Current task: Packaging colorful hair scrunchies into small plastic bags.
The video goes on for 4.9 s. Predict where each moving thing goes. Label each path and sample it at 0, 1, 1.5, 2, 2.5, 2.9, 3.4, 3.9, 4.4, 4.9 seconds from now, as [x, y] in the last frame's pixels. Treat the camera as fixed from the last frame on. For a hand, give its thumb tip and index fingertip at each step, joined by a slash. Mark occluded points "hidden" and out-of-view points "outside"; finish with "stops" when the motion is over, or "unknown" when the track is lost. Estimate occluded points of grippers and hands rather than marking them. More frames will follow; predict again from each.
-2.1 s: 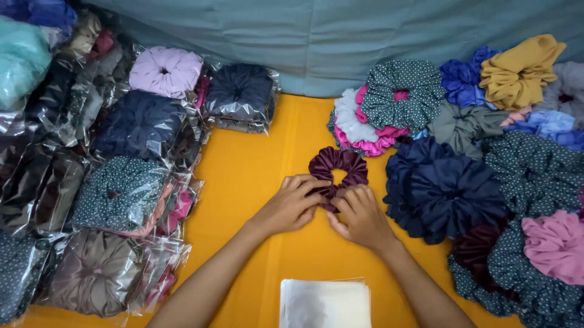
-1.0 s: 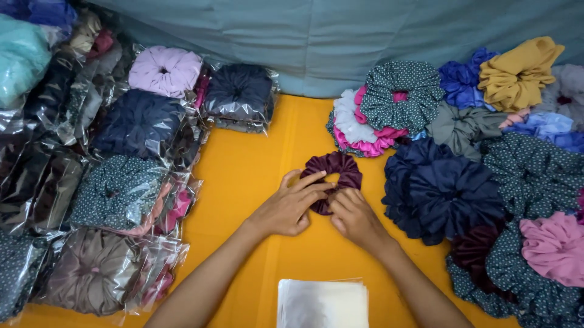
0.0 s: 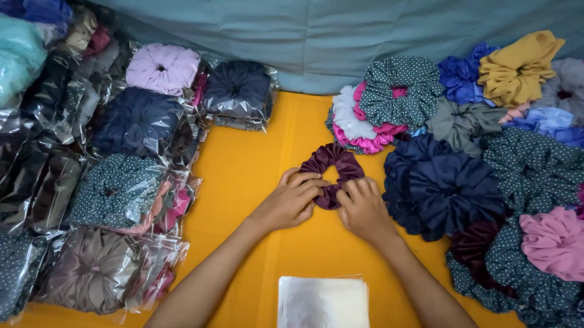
left hand: [314, 204]/[318, 198] [319, 200]/[318, 196] [320, 199]/[315, 196] [316, 203]/[322, 194] [312, 195]/[317, 191] [324, 197]/[318, 196] [321, 206]/[326, 196] [318, 198]/[320, 199] [310, 196]/[321, 189] [316, 201]/[317, 194]
right hand: [341, 203]/[341, 197] [332, 204]/[332, 202] [321, 213]/[326, 199] [344, 199]/[340, 195] [345, 198]/[342, 199] [315, 213]/[329, 197] [330, 209]/[333, 201] [345, 200]/[341, 200] [332, 205]/[330, 200] [322, 209]/[321, 200]

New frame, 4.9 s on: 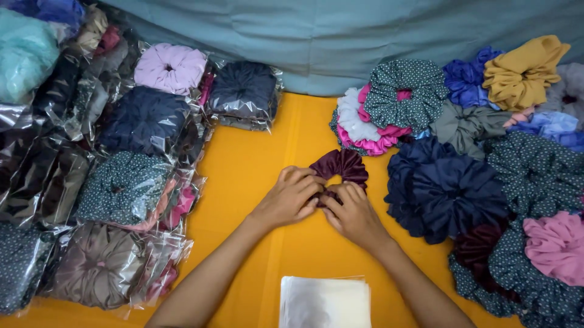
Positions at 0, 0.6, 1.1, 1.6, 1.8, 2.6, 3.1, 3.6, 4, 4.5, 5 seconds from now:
maroon satin scrunchie: [337, 179] [336, 177] [336, 176] [335, 180] [336, 181] [334, 183] [334, 181] [336, 182] [335, 185] [368, 220] [346, 221]
small clear plastic bag: hidden hidden hidden hidden hidden [323, 298] [335, 253] [289, 189] [285, 174] [305, 182] [313, 181]
left hand: [318, 200]/[319, 193] [317, 195]/[317, 190] [314, 191]/[316, 189] [313, 193]/[310, 191] [314, 188]/[313, 185] [319, 197]/[319, 191] [316, 240]/[332, 197] [275, 155]/[275, 141] [266, 152]/[265, 139] [283, 159]/[283, 142] [311, 183]/[315, 182]
right hand: [324, 208]/[323, 199] [331, 204]/[322, 193] [324, 208]/[317, 192] [332, 209]/[324, 202] [338, 220]/[335, 211] [339, 278]/[344, 276] [351, 215]/[349, 212] [343, 172]/[324, 150] [333, 182]/[312, 168] [368, 211]/[360, 194] [345, 210]/[338, 191]

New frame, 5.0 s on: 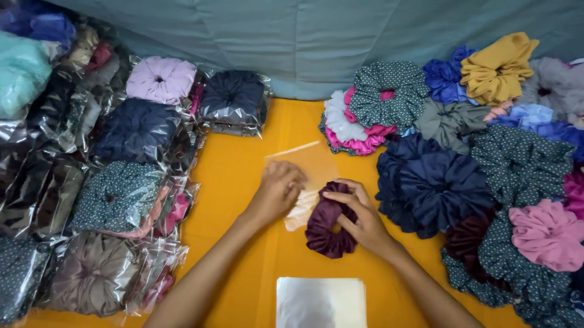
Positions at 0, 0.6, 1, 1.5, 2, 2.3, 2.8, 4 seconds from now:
maroon satin scrunchie: [333, 221] [321, 226] [320, 226] [320, 227] [322, 222] [323, 216] [325, 213] [327, 203]
small clear plastic bag: [302, 184] [304, 177] [301, 174] [304, 171] [305, 171] [304, 167] [308, 169] [308, 171]
left hand: [300, 187]/[303, 186] [304, 198]/[301, 196] [304, 201]/[311, 197] [300, 199]/[311, 192] [299, 201]/[319, 191] [301, 201]/[322, 191] [299, 199]/[321, 187] [299, 203]/[305, 192]
right hand: [334, 212]/[326, 193] [324, 218]/[309, 202] [323, 217]/[308, 201] [321, 219]/[311, 204] [321, 210]/[316, 197] [323, 206]/[328, 182] [324, 202]/[334, 175] [326, 204]/[316, 173]

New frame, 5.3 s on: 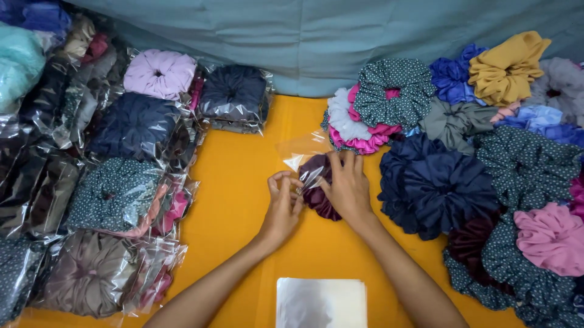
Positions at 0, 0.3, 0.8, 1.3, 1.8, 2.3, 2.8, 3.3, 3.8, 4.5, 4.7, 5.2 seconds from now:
maroon satin scrunchie: [323, 187] [321, 183] [322, 184] [324, 191] [323, 210] [325, 209] [324, 207] [322, 200] [318, 192] [322, 196] stops
small clear plastic bag: [311, 168] [311, 166] [313, 166] [318, 175] [320, 195] [322, 195] [318, 194] [318, 194] [315, 194] [319, 196] stops
left hand: [299, 199]/[298, 188] [308, 194]/[297, 184] [303, 193]/[292, 178] [305, 196]/[296, 184] [302, 215]/[296, 203] [305, 222]/[304, 208] [303, 228]/[307, 209] [299, 231]/[308, 210] [297, 231]/[305, 207] [305, 230]/[306, 205] [307, 231]/[304, 206] [318, 278]/[320, 247]
right hand: [321, 180]/[330, 157] [318, 176]/[331, 155] [336, 183]/[344, 159] [342, 184]/[352, 162] [340, 218]/[346, 187] [341, 231]/[346, 219] [327, 232]/[313, 209] [312, 220]/[309, 193] [311, 215]/[307, 182] [309, 231]/[317, 204] [311, 226]/[310, 198] [311, 224]/[305, 195]

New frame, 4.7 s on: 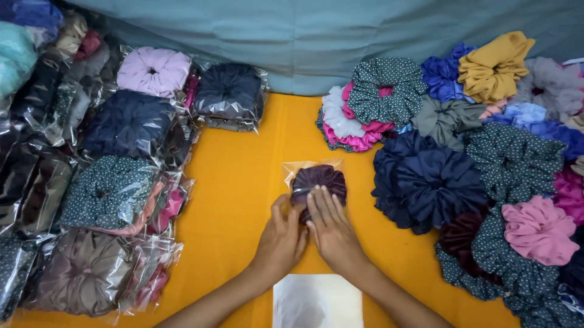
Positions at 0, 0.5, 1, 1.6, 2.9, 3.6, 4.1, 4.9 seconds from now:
left hand: [305, 227]/[301, 202] [316, 274]/[317, 244] [320, 283]/[317, 248] [321, 282]/[317, 246] [332, 200]/[343, 176] [333, 205]/[344, 182] [333, 205]/[347, 183] [332, 211]/[350, 194]
right hand: [308, 223]/[308, 195] [309, 220]/[302, 193] [299, 207]/[296, 180] [301, 201]/[296, 176] [319, 235]/[318, 214] [304, 227]/[321, 208] [308, 239]/[316, 215] [308, 235]/[326, 213]

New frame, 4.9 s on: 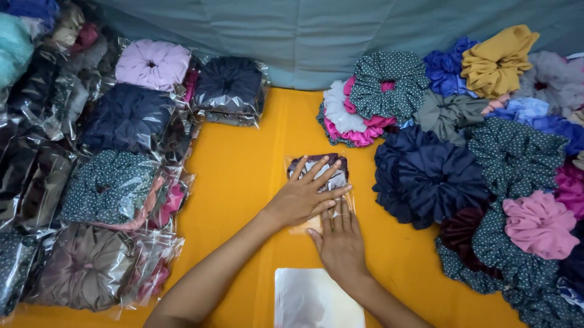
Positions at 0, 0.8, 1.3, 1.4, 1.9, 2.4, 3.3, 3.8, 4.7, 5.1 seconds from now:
small clear plastic bag: [320, 191] [320, 193] [321, 193] [321, 193] [319, 192] [319, 186] [322, 183] [322, 180] stops
left hand: [333, 204]/[351, 187] [335, 208]/[348, 191] [334, 210]/[348, 191] [335, 211]/[348, 192] [335, 211]/[348, 192] [333, 212]/[348, 194] [283, 212]/[299, 211] [301, 208]/[300, 204] [298, 205]/[287, 203] [299, 201]/[303, 199]
right hand: [309, 229]/[327, 206] [357, 209]/[361, 197] [358, 213]/[357, 196] [357, 212]/[352, 203] [354, 218]/[351, 219] [354, 213]/[351, 211] [353, 207]/[351, 204] [355, 203]/[353, 200] [358, 200]/[365, 194] [356, 203]/[347, 201]

